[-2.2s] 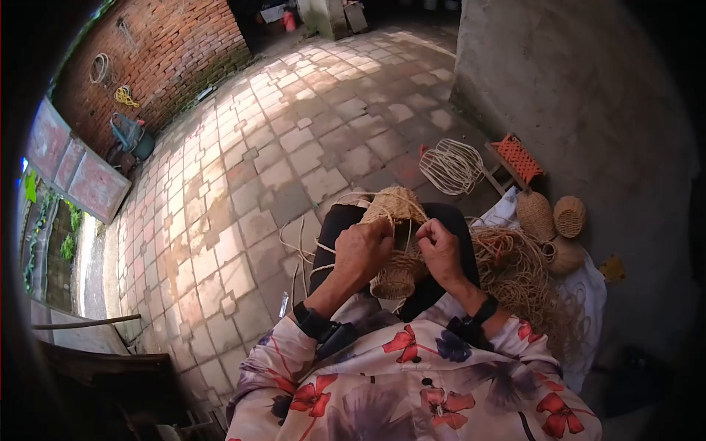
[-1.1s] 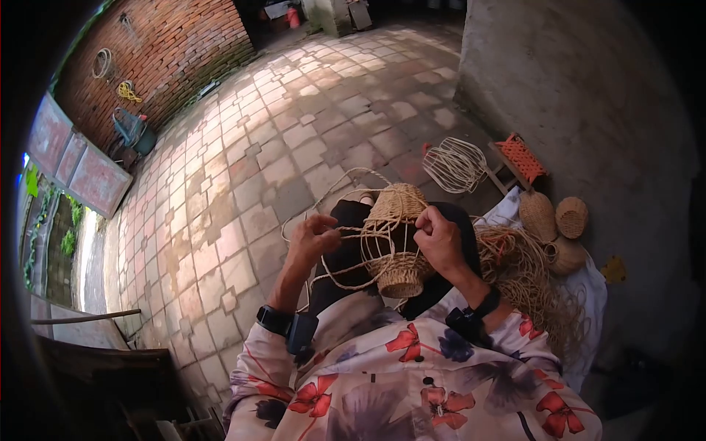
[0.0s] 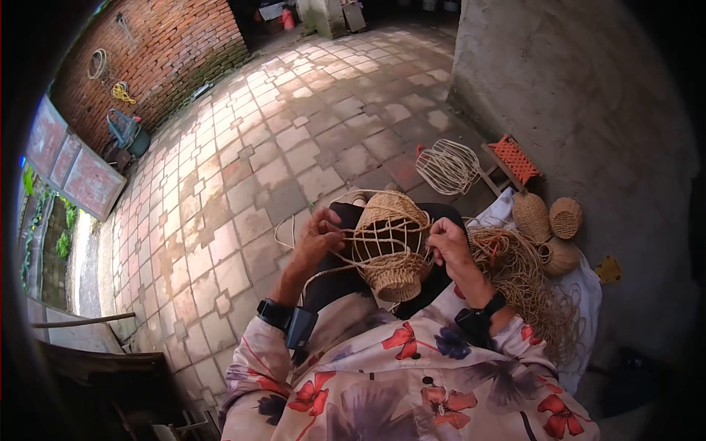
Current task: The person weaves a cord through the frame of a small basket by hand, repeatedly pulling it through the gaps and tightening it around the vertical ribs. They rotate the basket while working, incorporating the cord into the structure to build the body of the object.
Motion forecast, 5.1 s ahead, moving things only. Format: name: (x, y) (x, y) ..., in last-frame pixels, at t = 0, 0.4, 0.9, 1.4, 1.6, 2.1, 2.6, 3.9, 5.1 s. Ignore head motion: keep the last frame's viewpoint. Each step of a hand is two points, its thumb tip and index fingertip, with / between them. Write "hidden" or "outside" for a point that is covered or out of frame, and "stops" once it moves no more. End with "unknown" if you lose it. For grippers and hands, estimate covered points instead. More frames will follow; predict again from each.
long straw weaving cord: (352, 234) (279, 260) (327, 246) (325, 270) (357, 266) (338, 270) (352, 257) (365, 235) (362, 219)
left hand: (341, 235)/(338, 222) (183, 263)/(182, 252) (295, 248)/(295, 253) (290, 264)/(286, 252) (359, 268)/(357, 260) (327, 278)/(325, 283) (347, 260)/(358, 268) (370, 243)/(369, 233) (374, 234)/(373, 235)
right hand: (429, 240)/(434, 235) (431, 238)/(435, 234) (432, 238)/(435, 234) (433, 238)/(435, 234) (432, 239)/(434, 235) (431, 237)/(434, 233) (408, 230)/(414, 220) (423, 236)/(427, 233) (431, 243)/(436, 239)

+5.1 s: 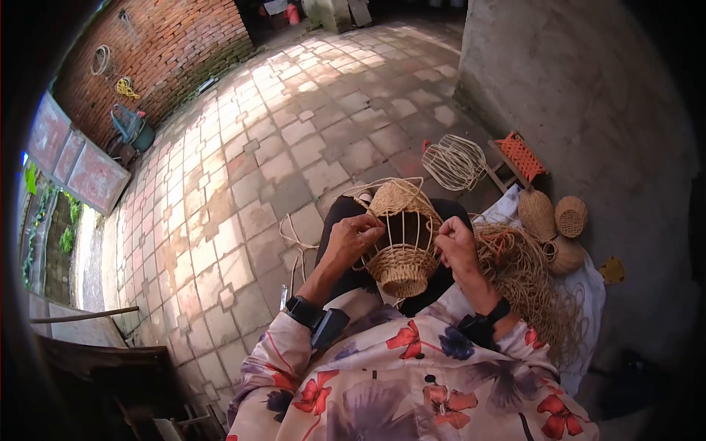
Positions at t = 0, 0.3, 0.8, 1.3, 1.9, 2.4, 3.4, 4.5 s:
partly woven basket with open ribs: (402, 236) (401, 236) (400, 235) (397, 241) (399, 240) (396, 241) (380, 243) (389, 238)
long straw weaving cord: (368, 214) (356, 216) (375, 215) (335, 239) (380, 227) (337, 225) (352, 225) (337, 213)
left hand: (380, 229)/(379, 230) (369, 224)/(371, 224) (375, 229)/(383, 226) (310, 247)/(305, 235) (381, 235)/(382, 230) (312, 232)/(311, 224) (349, 234)/(350, 229) (377, 235)/(372, 229)
right hand: (438, 239)/(443, 235) (439, 239)/(443, 235) (445, 232)/(454, 228) (421, 231)/(428, 223) (419, 233)/(426, 225) (419, 235)/(427, 227) (399, 225)/(406, 216) (414, 230)/(413, 228)

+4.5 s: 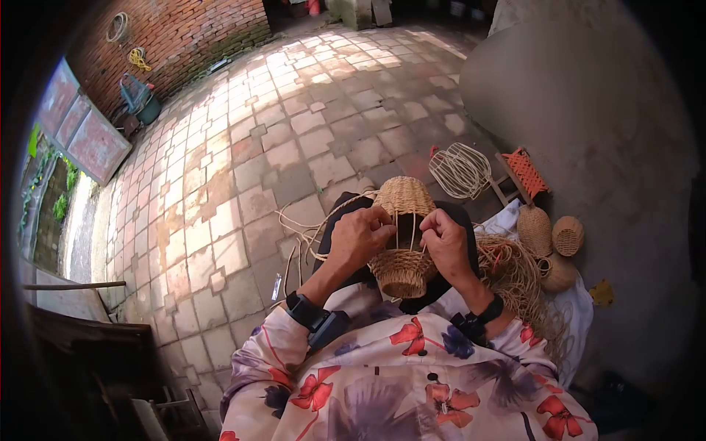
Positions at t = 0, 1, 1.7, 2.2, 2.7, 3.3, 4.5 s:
long straw weaving cord: (351, 205) (386, 230) (361, 230) (329, 207) (382, 218) (302, 256) (302, 277)
left hand: (391, 231)/(386, 225) (379, 239)/(377, 238) (350, 231)/(348, 218) (322, 227)/(324, 226) (384, 232)/(381, 223) (222, 248)/(216, 243) (222, 291)/(219, 296)
right hand: (427, 230)/(426, 228) (445, 233)/(442, 230) (435, 231)/(438, 227) (438, 233)/(440, 230) (449, 237)/(453, 234) stops

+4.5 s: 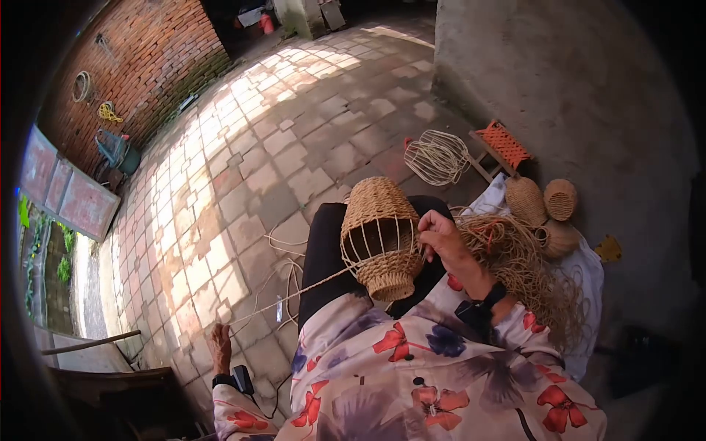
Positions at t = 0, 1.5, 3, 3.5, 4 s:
long straw weaving cord: (296, 295) (365, 235) (340, 269) (347, 252) (335, 252)
left hand: (224, 323)/(222, 328) (390, 235)/(387, 215) (332, 256)/(336, 266) (342, 237)/(344, 251) (338, 262)/(340, 267)
right hand: (420, 236)/(422, 230) (412, 225)/(415, 219) (403, 213)/(410, 208) (402, 226)/(403, 220) (418, 236)/(421, 231)

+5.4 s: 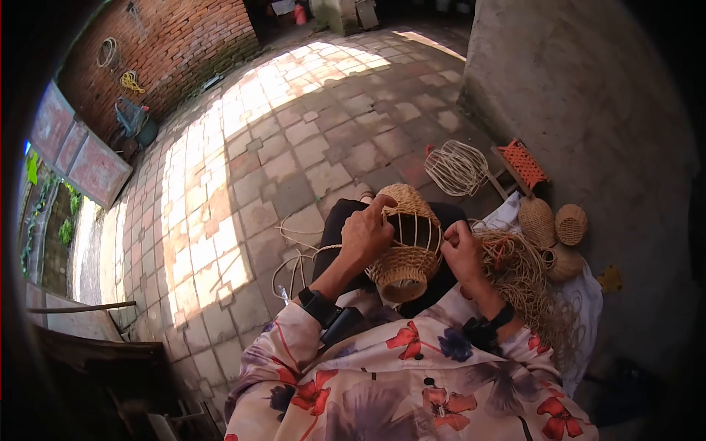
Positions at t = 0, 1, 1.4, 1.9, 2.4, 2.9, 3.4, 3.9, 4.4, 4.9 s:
long straw weaving cord: (333, 247) (353, 233) (314, 216) (336, 261) (344, 228) (350, 241) (370, 252) (322, 268) (363, 246) (315, 241)
left hand: (383, 222)/(387, 204) (339, 242)/(334, 230) (288, 229)/(291, 234) (385, 244)/(389, 237) (365, 242)/(362, 236) (378, 238)/(375, 227) (388, 242)/(384, 236) (285, 274)/(279, 266) (376, 254)/(378, 253) (246, 240)/(245, 237)
right hand: (447, 237)/(451, 233) (425, 232)/(427, 225) (425, 231)/(427, 225) (428, 234)/(432, 230) (431, 232)/(434, 230) (432, 233)/(436, 231) (432, 233)/(436, 232) stops

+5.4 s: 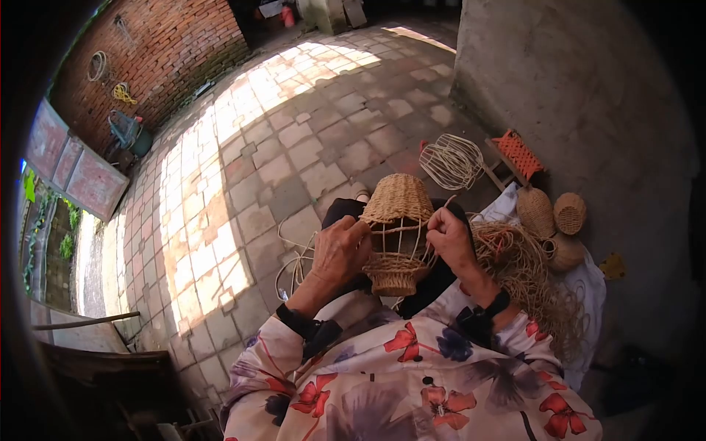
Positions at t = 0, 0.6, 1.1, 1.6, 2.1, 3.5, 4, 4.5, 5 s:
long straw weaving cord: (373, 232) (302, 256) (374, 212) (354, 234) (371, 244) (367, 249) (330, 257) (328, 268) (358, 258)
left hand: (364, 236)/(363, 232) (290, 233)/(291, 235) (375, 250)/(375, 236) (340, 231)/(337, 222) (373, 239)/(367, 231) (358, 252)/(356, 247) (294, 269)/(289, 274) (300, 276)/(294, 284) (359, 265)/(358, 258)
right hand: (430, 232)/(432, 230) (397, 227)/(398, 220) (421, 232)/(426, 229) (432, 233)/(436, 233) (432, 234)/(436, 232) (421, 230)/(435, 225) (422, 232)/(435, 226) (424, 229)/(440, 220) (409, 221)/(413, 215)

